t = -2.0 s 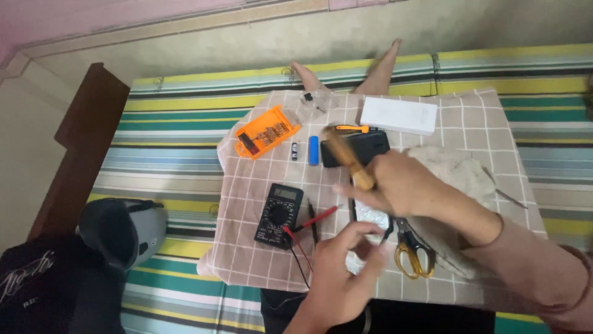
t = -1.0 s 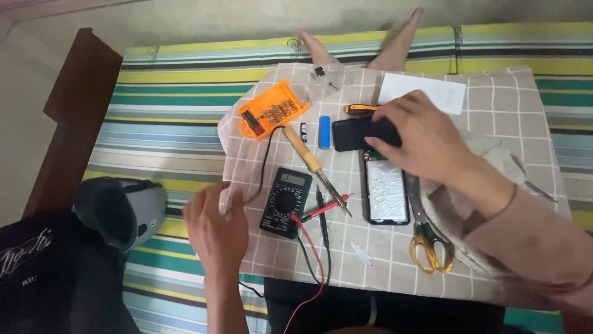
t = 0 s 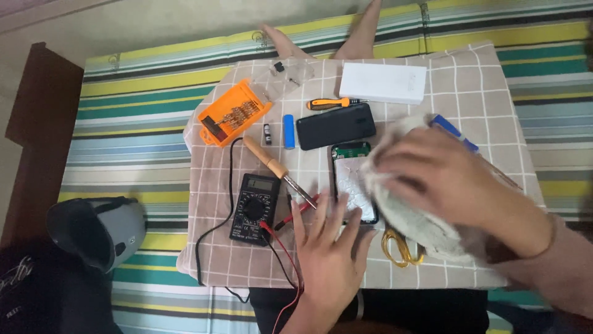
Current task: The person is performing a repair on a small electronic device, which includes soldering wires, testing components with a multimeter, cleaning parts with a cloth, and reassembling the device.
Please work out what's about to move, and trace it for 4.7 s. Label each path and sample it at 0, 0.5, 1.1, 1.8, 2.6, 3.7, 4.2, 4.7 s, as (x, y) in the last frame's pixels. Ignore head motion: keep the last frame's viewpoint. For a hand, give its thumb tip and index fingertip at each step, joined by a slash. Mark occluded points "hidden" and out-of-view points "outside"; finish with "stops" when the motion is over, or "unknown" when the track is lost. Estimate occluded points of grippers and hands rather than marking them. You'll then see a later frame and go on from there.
beige cleaning cloth: (412, 204) (385, 209) (385, 207) (418, 222) (426, 219) (422, 182) stops
blue-handled screwdriver: (466, 145) (466, 145) (466, 145) (466, 145) (466, 145) (468, 88) (487, 116) (505, 142)
power bank body with silver battery and green circuit board: (352, 181) (344, 181) (348, 183) (352, 183) (352, 181) (360, 197) (367, 201) (358, 189)
left hand: (375, 228)/(360, 208) (351, 227)/(356, 219) (360, 225)/(356, 217) (368, 223)/(360, 214) (368, 222)/(361, 215) (376, 226)/(342, 174) (386, 217)/(351, 165) (369, 194)/(330, 155)
right hand: (379, 181)/(373, 173) (352, 176)/(351, 172) (368, 193)/(365, 190) (379, 182)/(376, 164) (383, 182)/(376, 162) (457, 104)/(474, 80) unknown

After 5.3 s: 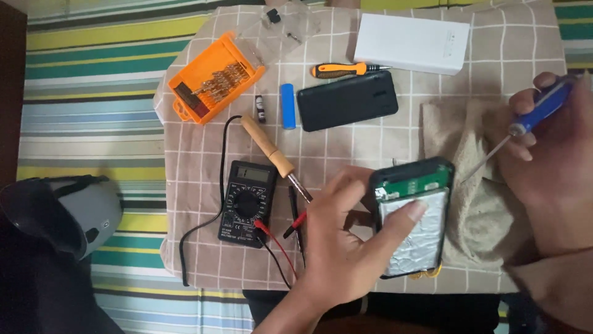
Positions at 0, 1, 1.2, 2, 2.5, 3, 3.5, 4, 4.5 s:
blue-handled screwdriver: (524, 123) (500, 131) (480, 141) (472, 145) (464, 141) (494, 138) (478, 152) (493, 133) (496, 130)
power bank body with silver battery and green circuit board: (411, 219) (388, 214) (385, 214) (396, 224) (403, 225) (396, 222) (402, 227) (399, 229) (418, 297)
left hand: (415, 205)/(402, 197) (384, 188)/(372, 195) (382, 190)/(374, 179) (388, 202)/(381, 166) (385, 205)/(386, 168) (378, 204)/(374, 167) (372, 192)/(381, 166) (376, 197)/(372, 167) (572, 332)/(541, 205)
right hand: (580, 88)/(544, 89) (532, 101)/(530, 93) (511, 114)/(517, 105) (492, 120)/(501, 110) (466, 110)/(485, 109) (500, 112)/(508, 100) (477, 113)/(496, 113) (473, 150)/(504, 112) (528, 219)/(522, 223)

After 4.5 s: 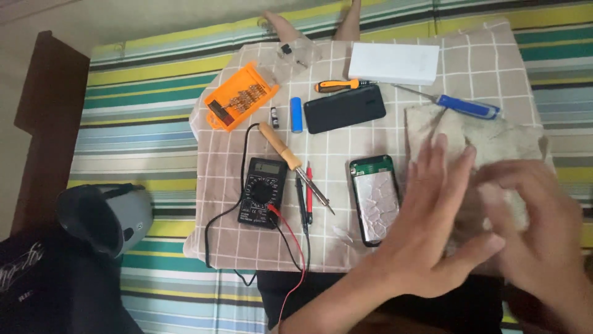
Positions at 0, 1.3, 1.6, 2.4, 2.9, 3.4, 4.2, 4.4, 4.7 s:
beige cleaning cloth: (477, 158) (471, 226) (433, 231) (393, 227) (399, 249) (493, 162) (493, 150) stops
power bank body with silver battery and green circuit board: (375, 199) (375, 199) (375, 199) (358, 186) (366, 187) stops
black power bank cover: (344, 109) (344, 109) (344, 109) (344, 109) (344, 109) (344, 109) (406, 171) (407, 190) (394, 200)
left hand: (494, 239)/(467, 153) (465, 243)/(447, 261) (418, 274)/(385, 210) (371, 238)/(361, 218) (372, 237)/(349, 210) (345, 156)/(347, 137) (362, 177)/(368, 177) (380, 212)/(375, 200) (390, 219)/(387, 204)
right hand: (485, 185)/(484, 192) (464, 253)/(487, 228) (476, 206)/(467, 188) (375, 207)/(370, 197) (376, 254)/(373, 250) (487, 124)/(488, 115) (417, 191)/(423, 149) (424, 197)/(416, 175) (419, 198)/(402, 184)

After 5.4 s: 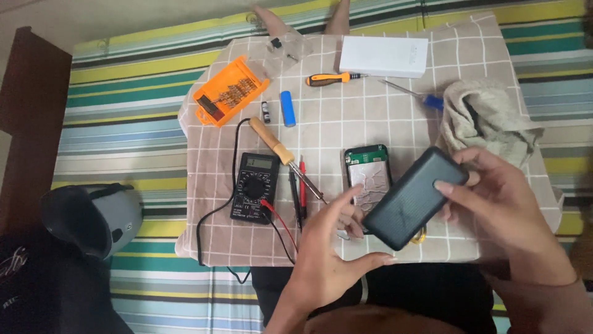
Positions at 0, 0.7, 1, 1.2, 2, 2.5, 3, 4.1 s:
power bank body with silver battery and green circuit board: (368, 181) (368, 181) (368, 181) (368, 181) (351, 166) (365, 176) (384, 181) (372, 182)
black power bank cover: (415, 198) (394, 194) (379, 222) (379, 211) (365, 196) (331, 174) (370, 172) (373, 185)
left hand: (394, 260)/(363, 186) (375, 232)/(349, 192) (359, 202)/(352, 174) (359, 184)/(358, 167) (350, 200)/(389, 194) (304, 175)/(361, 144) (365, 173)/(371, 142) (403, 214)/(354, 155)
right hand: (440, 192)/(447, 173) (417, 216)/(433, 177) (413, 246)/(420, 259) (397, 231)/(408, 236) (380, 247)/(371, 143) (389, 234)/(421, 119) (399, 239)/(466, 114) (422, 214)/(390, 165)

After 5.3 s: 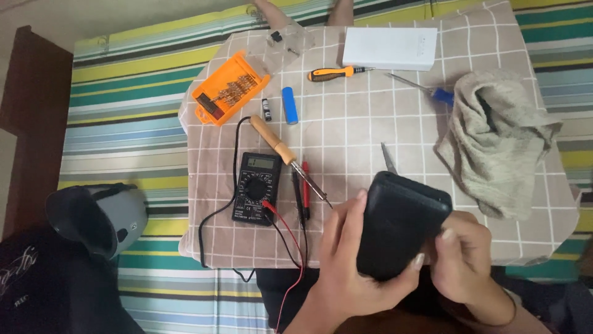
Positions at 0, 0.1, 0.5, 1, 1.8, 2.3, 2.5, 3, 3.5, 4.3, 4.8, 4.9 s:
power bank body with silver battery and green circuit board: (401, 227) (404, 227) (397, 230) (391, 233) (386, 234) (385, 237) (386, 239) (390, 264) (397, 276) (404, 280) (424, 236) (444, 225)
black power bank cover: (398, 229) (403, 229) (395, 223) (389, 229) (382, 230) (382, 233) (385, 236) (388, 250) (393, 268) (402, 272) (421, 225) (443, 213)
left hand: (416, 254)/(360, 193) (416, 258)/(371, 188) (403, 266)/(384, 180) (372, 257)/(384, 203) (370, 257)/(379, 205) (372, 263)/(383, 213) (375, 266)/(385, 217) (379, 288)/(386, 236) (391, 313)/(396, 254) (398, 309)/(401, 256) (408, 284)/(344, 197) (407, 284)/(349, 189)
right hand: (446, 230)/(434, 250) (445, 238)/(433, 237) (414, 260)/(425, 184) (398, 277)/(420, 178) (393, 276)/(414, 189) (394, 281)/(411, 194) (397, 284)/(411, 191) (397, 299)/(411, 202) (416, 315)/(418, 209) (422, 319)/(423, 210) (469, 231)/(439, 165) (495, 224)/(467, 152)

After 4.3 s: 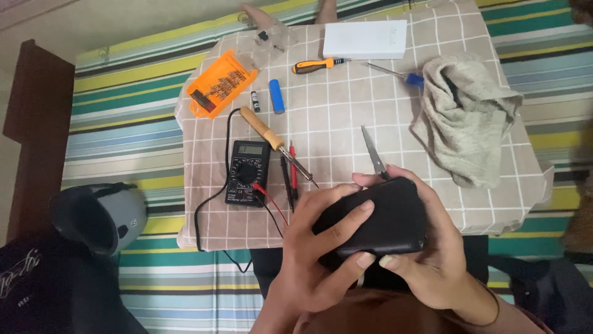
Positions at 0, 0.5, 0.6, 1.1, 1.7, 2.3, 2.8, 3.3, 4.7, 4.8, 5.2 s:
power bank body with silver battery and green circuit board: (372, 227) (393, 194) (410, 182) (356, 190) (377, 216) (381, 236) (356, 187) (353, 193) (374, 212) (371, 210) (379, 212)
black power bank cover: (371, 221) (391, 184) (408, 171) (382, 184) (397, 224) (406, 207) (382, 205) (384, 195) (392, 212) (394, 209) (397, 213)
left hand: (366, 251)/(369, 206) (375, 229)/(320, 161) (372, 225)/(325, 155) (336, 185)/(363, 166) (380, 191)/(393, 194) (365, 194)/(387, 209) (330, 193)/(369, 171) (321, 194)/(368, 166) (364, 226)/(374, 167) (363, 227)/(373, 167) (371, 227)/(381, 168)
right hand: (387, 257)/(391, 169) (432, 186)/(410, 137) (453, 177)/(434, 123) (395, 255)/(407, 208) (417, 234)/(364, 199) (419, 211)/(425, 186) (391, 221)/(405, 181) (389, 221)/(401, 179) (413, 248)/(408, 199) (419, 248)/(414, 197) (418, 247)/(416, 198)

